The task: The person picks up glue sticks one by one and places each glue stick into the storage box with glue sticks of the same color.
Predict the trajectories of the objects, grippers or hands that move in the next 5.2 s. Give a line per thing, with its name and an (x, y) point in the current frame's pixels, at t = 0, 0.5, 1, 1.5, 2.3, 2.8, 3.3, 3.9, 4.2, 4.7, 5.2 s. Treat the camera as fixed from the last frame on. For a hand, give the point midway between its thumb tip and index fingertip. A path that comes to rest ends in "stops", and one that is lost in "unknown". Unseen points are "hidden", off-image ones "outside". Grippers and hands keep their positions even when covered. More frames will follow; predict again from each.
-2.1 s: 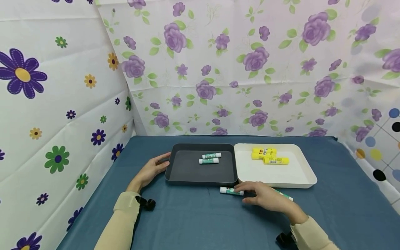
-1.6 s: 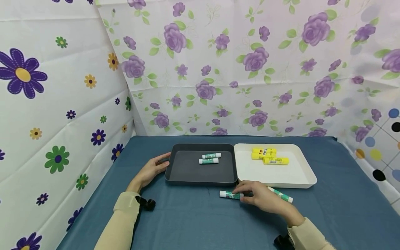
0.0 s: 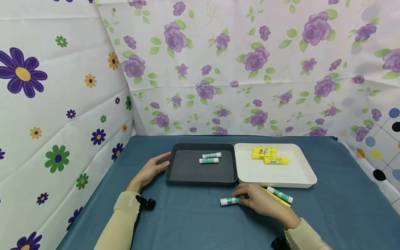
green and white glue stick: (231, 201) (228, 183) (214, 158) (205, 150) (198, 147) (198, 149) (194, 151) (192, 153) (191, 153) (191, 155) (192, 157)
right hand: (231, 197) (228, 181) (216, 157) (205, 149) (199, 146) (198, 148) (195, 150) (192, 151) stops

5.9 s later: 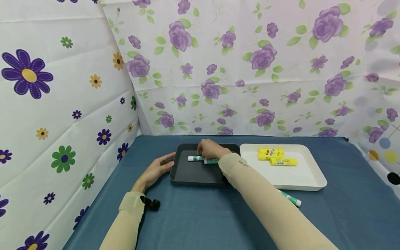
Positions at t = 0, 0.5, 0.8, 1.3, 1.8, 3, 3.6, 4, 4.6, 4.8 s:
right hand: (198, 153) (201, 147) (203, 146) (207, 145) (211, 146) (231, 156) (246, 167) (257, 176) (272, 188) (276, 191)

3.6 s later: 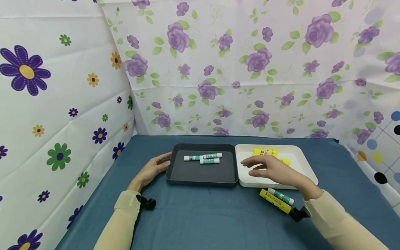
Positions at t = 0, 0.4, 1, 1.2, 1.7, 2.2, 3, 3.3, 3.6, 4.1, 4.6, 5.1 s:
right hand: (241, 166) (252, 174) (266, 187) (270, 189) (272, 192) (271, 194) (268, 199) (266, 201) (265, 203) (264, 202) (264, 201) (267, 197)

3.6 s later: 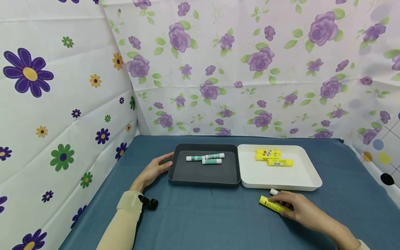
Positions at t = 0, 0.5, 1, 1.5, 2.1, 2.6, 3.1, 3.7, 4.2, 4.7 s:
yellow glue stick: (276, 206) (275, 206) (275, 204) (276, 200) (279, 189) (282, 175) (282, 164) (274, 158) (265, 157) (259, 159)
right hand: (268, 204) (267, 203) (267, 202) (269, 198) (273, 186) (275, 173) (277, 162) (265, 155) (260, 155) (254, 157)

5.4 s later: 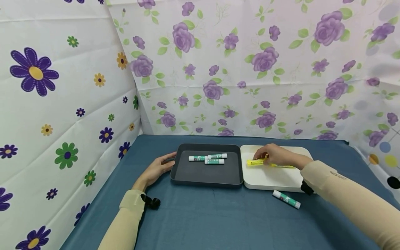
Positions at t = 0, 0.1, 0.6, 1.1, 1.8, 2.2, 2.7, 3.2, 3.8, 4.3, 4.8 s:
right hand: (255, 161) (254, 160) (253, 162) (253, 163) (253, 162) (253, 161) (255, 157) (262, 157) (273, 165) (286, 180) (288, 190)

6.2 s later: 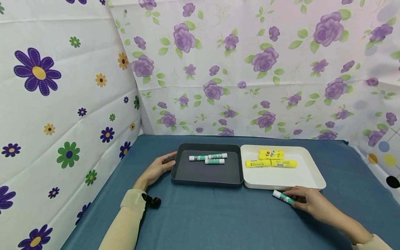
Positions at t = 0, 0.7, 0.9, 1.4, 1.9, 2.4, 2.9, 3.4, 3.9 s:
green and white glue stick: (286, 199) (285, 196) (282, 189) (273, 174) (261, 161) (252, 151) (239, 145) (226, 141) (216, 142)
right hand: (281, 197) (280, 193) (278, 187) (270, 173) (259, 161) (250, 151) (238, 144) (224, 141) (215, 141)

